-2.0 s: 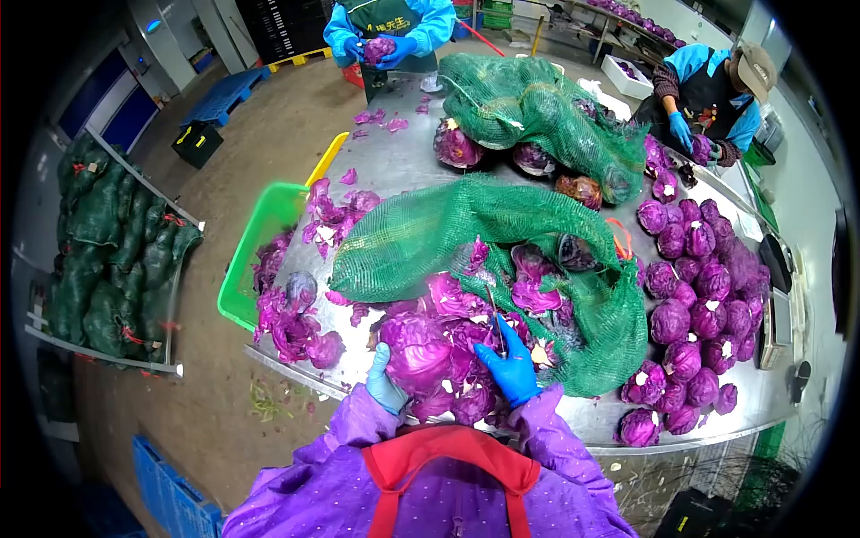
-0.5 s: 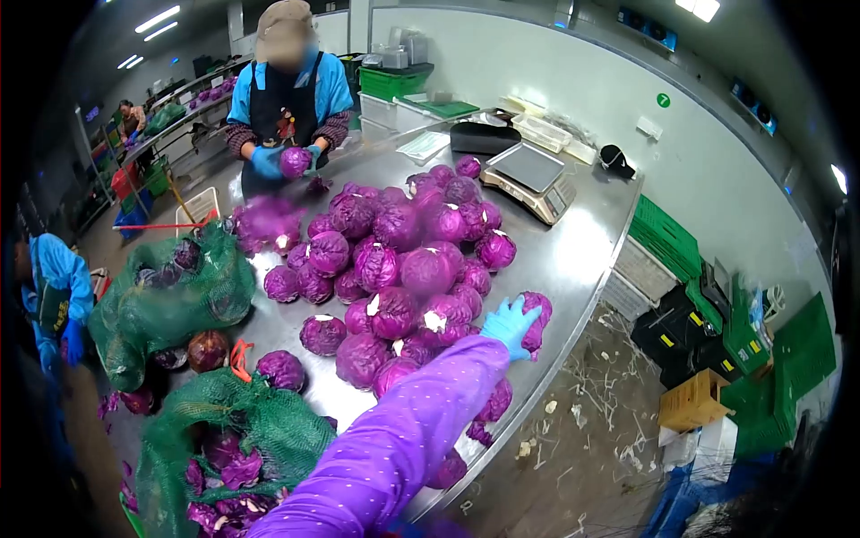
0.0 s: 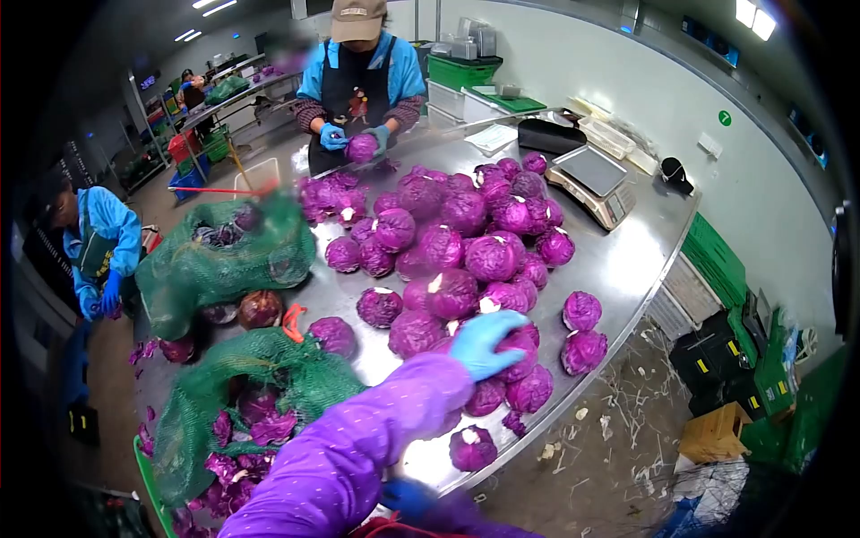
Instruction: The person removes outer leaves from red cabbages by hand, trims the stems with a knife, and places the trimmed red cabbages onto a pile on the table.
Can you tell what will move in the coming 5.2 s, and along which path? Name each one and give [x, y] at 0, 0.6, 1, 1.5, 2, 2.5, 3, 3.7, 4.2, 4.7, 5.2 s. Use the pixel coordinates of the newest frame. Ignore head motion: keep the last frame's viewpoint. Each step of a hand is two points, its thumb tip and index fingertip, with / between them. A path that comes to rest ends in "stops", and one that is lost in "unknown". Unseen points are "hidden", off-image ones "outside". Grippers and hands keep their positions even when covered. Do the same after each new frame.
knife with wooden handle: hidden hidden hidden hidden hidden hidden [358, 503] [363, 486] [265, 448] [272, 328] [283, 327]
pile of trimmed red cabbages: [464, 289] [464, 289] [485, 279] [553, 242] [567, 220] [539, 218] [334, 292] stops
heap of loose red cabbage leaves: [231, 487] [231, 487] [231, 487] [231, 487] [231, 487] [231, 487] [231, 487] [238, 499] [192, 491] [193, 501] [193, 501]
left hand: [521, 355]/[525, 323] [385, 342]/[361, 332] [437, 315]/[408, 308] [529, 255]/[490, 250] [548, 252]/[516, 236] [482, 321]/[477, 316] [313, 486]/[307, 476] [294, 512]/[267, 487] [193, 509]/[177, 485] [163, 451]/[156, 439] [271, 342]/[280, 340]
right hand: [387, 507]/[379, 493] [381, 451]/[378, 430] [424, 429]/[417, 411] [525, 344]/[514, 328] [561, 288]/[546, 289] [547, 283]/[536, 286] [402, 429]/[400, 436] [386, 491]/[390, 486] [278, 473]/[282, 465] [280, 352]/[288, 336] [278, 357]/[290, 345]

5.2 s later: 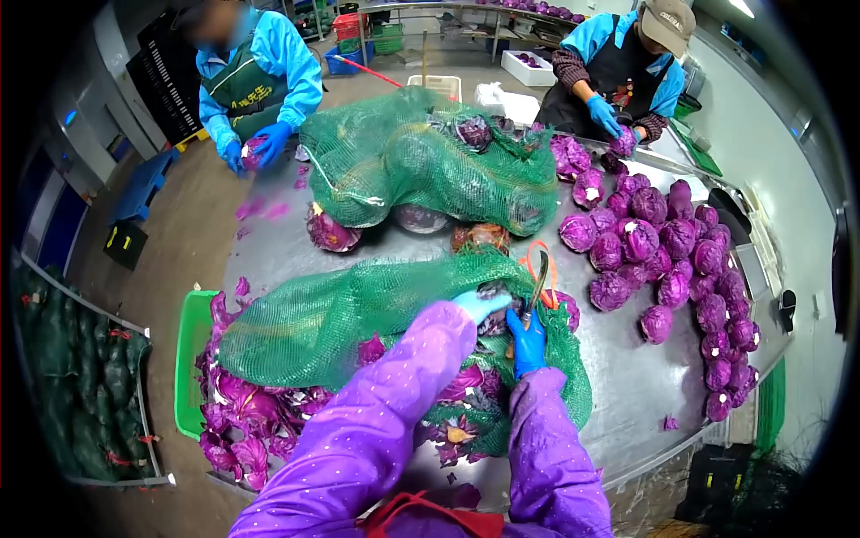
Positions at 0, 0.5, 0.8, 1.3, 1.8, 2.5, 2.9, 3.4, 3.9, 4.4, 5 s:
red cabbage with dark outer leaves: [494, 309] [375, 452] [353, 470] [369, 464] [364, 466] [365, 471] [366, 469] [372, 469] [365, 475] [372, 464] [372, 460]
knife with wooden handle: [536, 289] [423, 420] [410, 475] [405, 484] [399, 459] [412, 447] [380, 455] [397, 424] [397, 447] [400, 419] [389, 426]
left hand: [509, 297]/[502, 293] [378, 472]/[340, 432] [359, 485]/[319, 452] [381, 483]/[332, 450] [375, 488]/[330, 453] [360, 475]/[335, 457] [367, 481]/[337, 449] [380, 482]/[344, 449] [366, 483]/[335, 466] [383, 494]/[346, 449] [381, 487]/[353, 450]
right hand: [507, 316]/[515, 304] [407, 450]/[403, 428] [405, 484]/[410, 470] [405, 493]/[412, 485] [400, 474]/[405, 455] [412, 465]/[423, 450] [384, 471]/[391, 442] [401, 429]/[406, 416] [401, 460]/[412, 426] [413, 429]/[416, 416] [372, 476]/[373, 440]

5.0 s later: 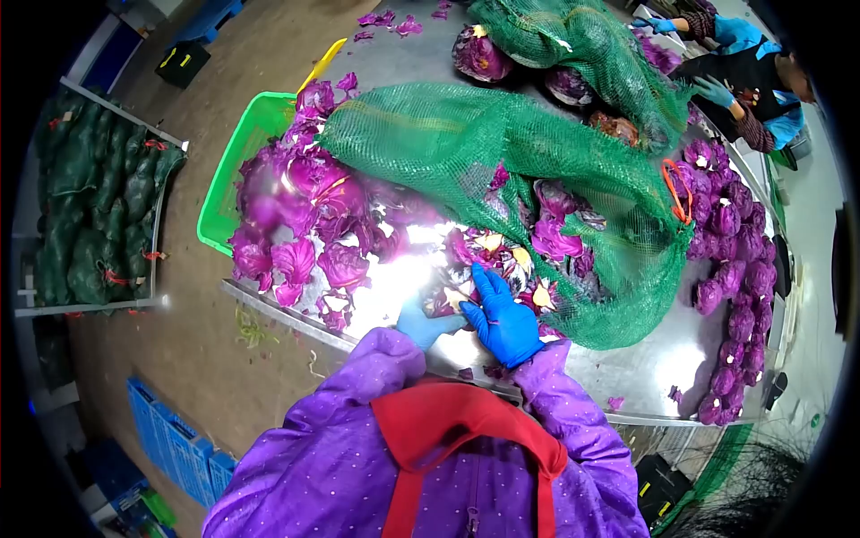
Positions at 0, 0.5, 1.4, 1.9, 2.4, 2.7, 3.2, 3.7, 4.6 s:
red cabbage with dark outer leaves: [449, 296] [465, 282] [467, 293] [471, 293] [483, 290] [478, 294] [482, 296] [485, 301] [474, 299]
knife with wooden handle: [494, 258] [490, 257] [497, 292] [514, 294] [522, 293] [505, 290] [525, 266] [528, 289] [548, 301]
left hand: [469, 324]/[439, 276] [492, 309]/[455, 260] [488, 326]/[447, 261] [481, 327]/[447, 262] [485, 329]/[467, 248] [485, 329]/[461, 259] [484, 333]/[464, 255] [486, 343]/[467, 272] [478, 342]/[448, 269]
right hand: [463, 308]/[481, 266] [493, 270]/[498, 254] [488, 299]/[497, 279] [498, 305]/[511, 280] [515, 307]/[519, 300] [499, 307]/[507, 268] [511, 270]/[519, 259] [512, 311]/[531, 268] [536, 312]/[550, 283]

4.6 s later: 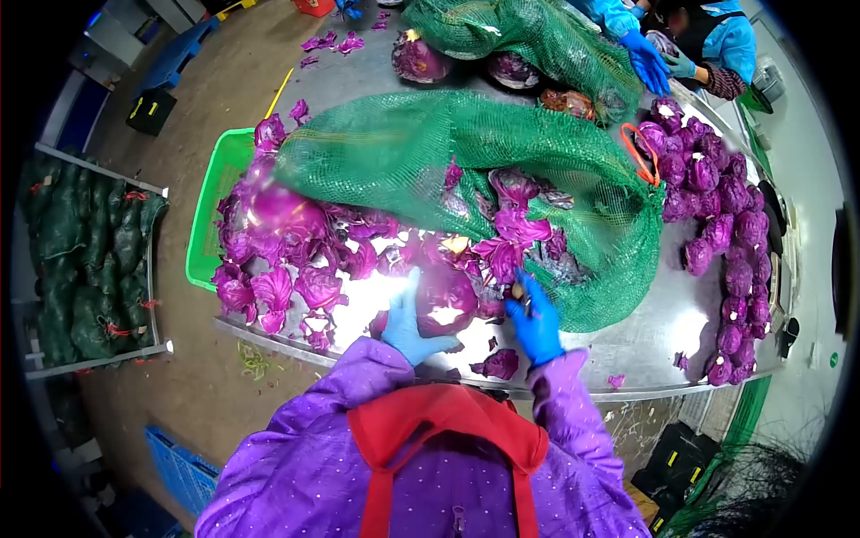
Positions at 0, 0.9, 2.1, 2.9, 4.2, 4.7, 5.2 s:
red cabbage with dark outer leaves: [442, 300] [461, 299] [452, 297] [431, 326] [398, 311] [416, 309] [412, 329]
knife with wooden handle: [519, 291] [510, 263] [458, 273] [456, 289] [507, 263] [441, 283] [494, 254]
left hand: [453, 342]/[411, 274] [471, 338]/[434, 267] [475, 331]/[443, 268] [435, 355]/[420, 292] [400, 325]/[372, 276] [419, 304]/[396, 290] [380, 318]/[398, 297]
right hand: [508, 303]/[517, 272] [511, 275]/[505, 275] [467, 296]/[476, 278] [448, 305]/[454, 296] [486, 267]/[516, 232] [437, 297]/[447, 279] [482, 274]/[489, 266]

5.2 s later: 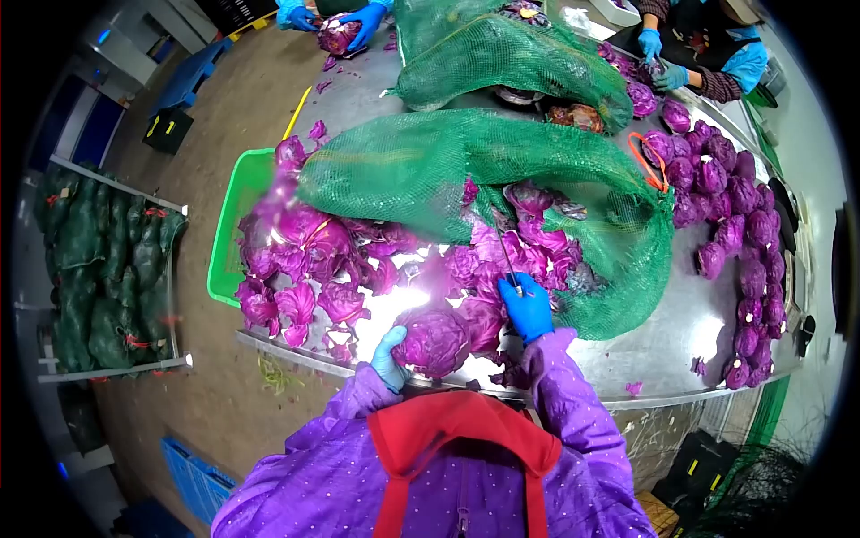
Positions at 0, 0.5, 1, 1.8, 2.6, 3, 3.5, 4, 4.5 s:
red cabbage with dark outer leaves: [433, 340] [438, 331] [444, 335] [430, 316] [416, 310] [424, 302] [423, 303] [436, 296] [443, 309]
knife with wooden handle: [511, 266] [476, 297] [512, 299] [521, 307] [533, 290] [477, 323] [486, 334] [487, 312] [499, 312]
left hand: [402, 329]/[419, 310] [436, 346]/[424, 288] [426, 350]/[428, 288] [391, 320]/[413, 281] [373, 308]/[433, 298] [378, 310]/[431, 295] [386, 309]/[407, 288] [410, 308]/[411, 281] [410, 303]/[453, 295]
right hand: [500, 286]/[506, 279] [469, 329]/[472, 307] [495, 303]/[500, 285] [502, 317]/[511, 284] [517, 296]/[524, 282] [451, 336]/[466, 290] [464, 365]/[468, 352] [465, 329]/[477, 280] [477, 322]/[481, 294]

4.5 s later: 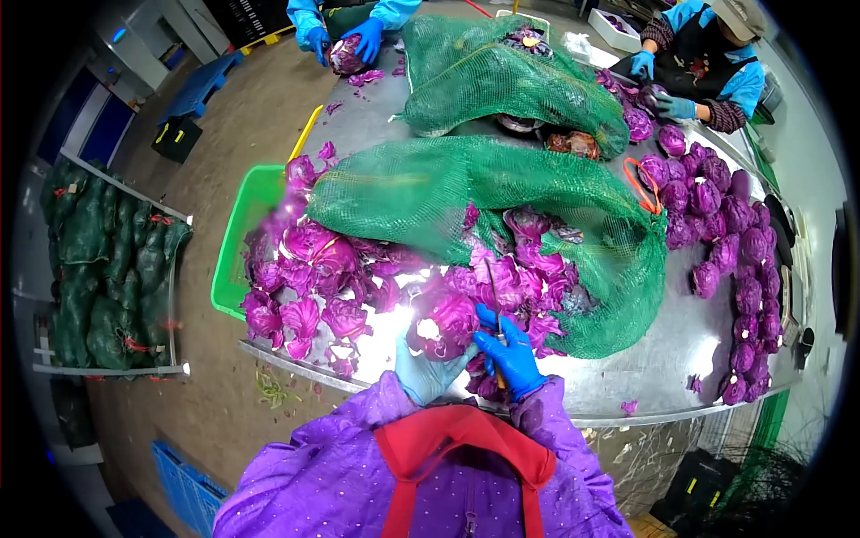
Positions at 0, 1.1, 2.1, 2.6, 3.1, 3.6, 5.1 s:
red cabbage with dark outer leaves: [443, 325] [448, 318] [443, 340] [457, 350] [453, 354] [448, 370] [482, 392]
knife with wooden handle: [497, 330] [459, 315] [537, 283] [504, 334] [502, 341] [526, 340] [507, 370]
left hand: [412, 319]/[454, 312] [467, 346]/[428, 290] [446, 359]/[428, 310] [449, 376]/[447, 311] [447, 380]/[444, 316] [437, 392]/[443, 328] [479, 406]/[490, 365]
right hand: [476, 338]/[480, 312] [466, 333]/[482, 296] [533, 297]/[535, 287] [494, 326]/[491, 314] [482, 353]/[484, 328] [501, 347]/[507, 306] [498, 391]/[499, 372]

